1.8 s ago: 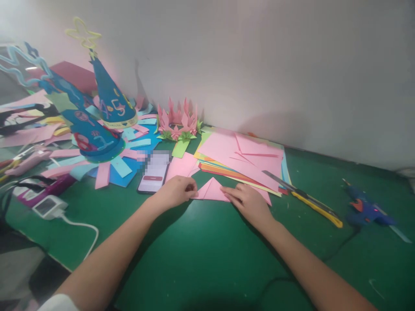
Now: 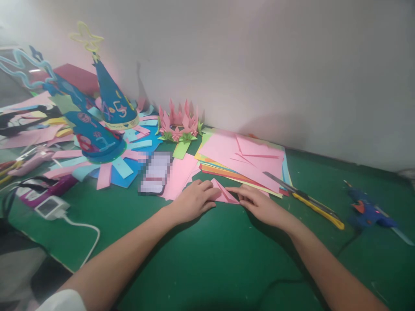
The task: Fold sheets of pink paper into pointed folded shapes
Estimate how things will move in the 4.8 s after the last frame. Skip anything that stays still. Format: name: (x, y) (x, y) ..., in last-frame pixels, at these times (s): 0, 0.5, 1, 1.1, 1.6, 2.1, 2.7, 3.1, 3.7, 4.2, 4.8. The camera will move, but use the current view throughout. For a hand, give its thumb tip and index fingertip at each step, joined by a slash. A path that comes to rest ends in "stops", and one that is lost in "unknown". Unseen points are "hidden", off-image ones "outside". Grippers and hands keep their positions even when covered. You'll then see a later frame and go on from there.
pink paper folded into a triangle: (219, 194) (218, 194) (225, 207) (225, 213) (225, 215) (223, 218) (223, 219) (217, 200) (233, 184) (236, 191) (222, 194)
left hand: (216, 204)/(219, 195) (217, 204)/(219, 182) (227, 205)/(223, 214) (229, 209)/(218, 219) (229, 209)/(214, 217) (229, 205)/(211, 213) (231, 206)/(213, 217) (220, 193)/(213, 206) (226, 205)/(221, 179) (217, 191)/(219, 193) (206, 195)/(207, 202)
right hand: (243, 199)/(225, 188) (230, 200)/(223, 191) (235, 197)/(233, 198) (236, 194)/(234, 198) (237, 192)/(232, 197) (234, 194)/(229, 195) (239, 195)/(235, 196) (238, 193)/(235, 183) (236, 187)/(239, 190) (236, 193)/(234, 190) (238, 192)/(228, 195)

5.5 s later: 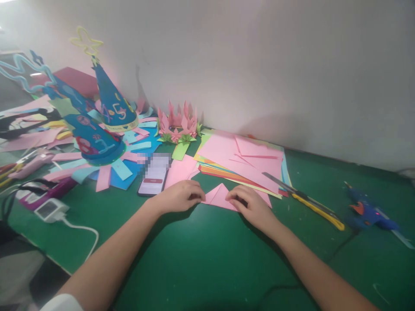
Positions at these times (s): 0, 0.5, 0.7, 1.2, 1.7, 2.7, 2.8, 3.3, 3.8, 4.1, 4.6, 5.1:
left hand: (200, 199)/(205, 203) (217, 202)/(211, 201) (220, 204)/(211, 199) (213, 195)/(213, 196) (211, 198)/(216, 187) (213, 198)/(217, 199) (214, 199)/(216, 201) (210, 195)/(213, 198) (209, 196)/(212, 199) (212, 199)/(211, 203) (207, 199)/(207, 206) (212, 204)/(214, 206)
right hand: (231, 199)/(228, 202) (227, 201)/(227, 204) (223, 202)/(226, 204) (229, 197)/(226, 191) (229, 197)/(227, 193) (229, 203)/(226, 208) (229, 204)/(226, 208) (230, 199)/(223, 199) (230, 203)/(224, 206) (230, 206)/(224, 206) (233, 207)/(224, 207) (235, 214)/(218, 203)

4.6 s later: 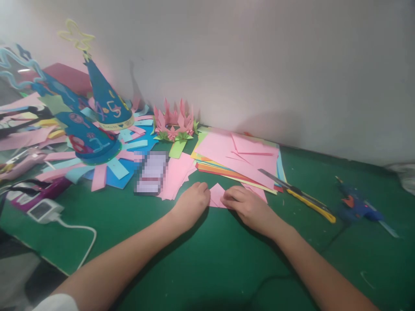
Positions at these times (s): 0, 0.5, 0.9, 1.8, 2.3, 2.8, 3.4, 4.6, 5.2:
pink paper folded into a triangle: (217, 196) (218, 195) (215, 196) (216, 197) (216, 197) (214, 197) (217, 195) (220, 204) (226, 202)
pile of folded pink paper triangles: (257, 193) (257, 193) (257, 193) (257, 193) (257, 193) (257, 193) (257, 193) (257, 193) (267, 190)
left hand: (204, 196)/(204, 203) (210, 201)/(211, 203) (204, 194)/(207, 195) (201, 189)/(202, 192) (203, 190)/(202, 192) (201, 187)/(207, 188) (214, 201)/(214, 205) (254, 193)/(275, 199) (258, 193)/(267, 198)
right hand: (230, 203)/(221, 204) (232, 210)/(215, 200) (235, 208)/(216, 199) (228, 200)/(220, 196) (228, 201)/(217, 197) (228, 203)/(216, 200) (226, 205)/(216, 200) (222, 208)/(219, 201) (226, 211)/(225, 209)

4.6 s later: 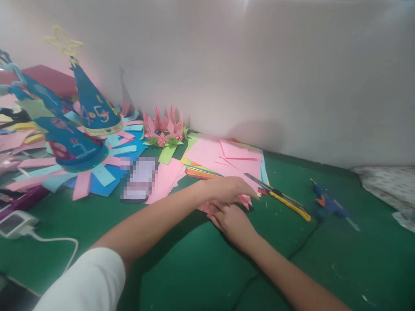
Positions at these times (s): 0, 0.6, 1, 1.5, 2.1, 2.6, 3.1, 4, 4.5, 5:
pink paper folded into a triangle: (209, 208) (214, 206) (223, 202) hidden hidden hidden hidden hidden hidden hidden
square pink paper sheet: (241, 157) (241, 157) (241, 157) (241, 157) (241, 157) (241, 157) (227, 161) (208, 179) (213, 195) (215, 197)
pile of folded pink paper triangles: (245, 201) (250, 193) (250, 187) (252, 186) (246, 192) (242, 196) (238, 191) hidden hidden hidden
left hand: (239, 196)/(258, 201) (243, 196)/(251, 201) (246, 193)/(245, 195) (248, 189)/(253, 193) (248, 193)/(255, 194) (245, 208)/(251, 207) (246, 212)/(247, 209) (197, 185)/(204, 177) (193, 201)/(194, 173) (190, 202)/(193, 168)
right hand: (211, 212)/(208, 205) (214, 215)/(213, 213) (225, 210)/(222, 202) (229, 199)/(234, 190) (232, 203)/(230, 195) (238, 169)/(239, 157) (223, 169)/(224, 156) (221, 191)/(212, 176) (230, 196)/(240, 176) (235, 196)/(247, 177)

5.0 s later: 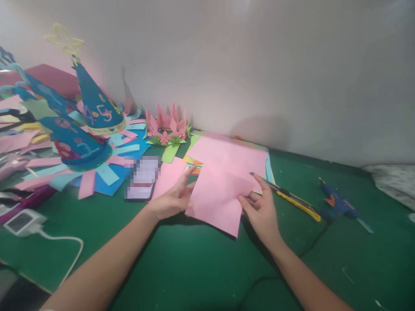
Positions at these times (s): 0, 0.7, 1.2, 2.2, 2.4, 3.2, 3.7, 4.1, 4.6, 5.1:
square pink paper sheet: (219, 197) (209, 189) (217, 188) (224, 200) (222, 209) (217, 215) stops
left hand: (194, 202)/(197, 167) (193, 184)/(188, 183) (197, 185)/(197, 182) (201, 214)/(216, 188) (209, 220)/(222, 195) (217, 205)/(203, 188) (218, 206)/(205, 191) (217, 205)/(209, 201) (216, 204)/(202, 201) (214, 204)/(211, 207)
right hand: (240, 196)/(253, 177) (237, 198)/(233, 197) (231, 204)/(224, 192) (253, 188)/(225, 183) (238, 195)/(223, 186) (220, 210)/(215, 207) (220, 207)/(217, 204) stops

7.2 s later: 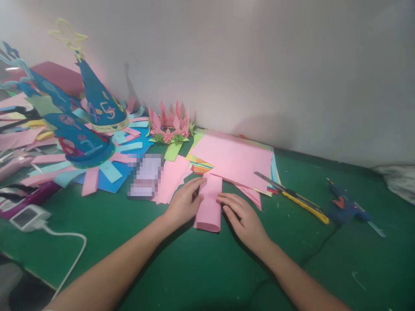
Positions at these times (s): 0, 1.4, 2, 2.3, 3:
left hand: (199, 195)/(206, 181) (204, 198)/(208, 201) (207, 200)/(216, 199) (215, 212)/(217, 198) (215, 213)/(214, 193)
right hand: (226, 207)/(216, 200) (213, 217)/(211, 202) stops

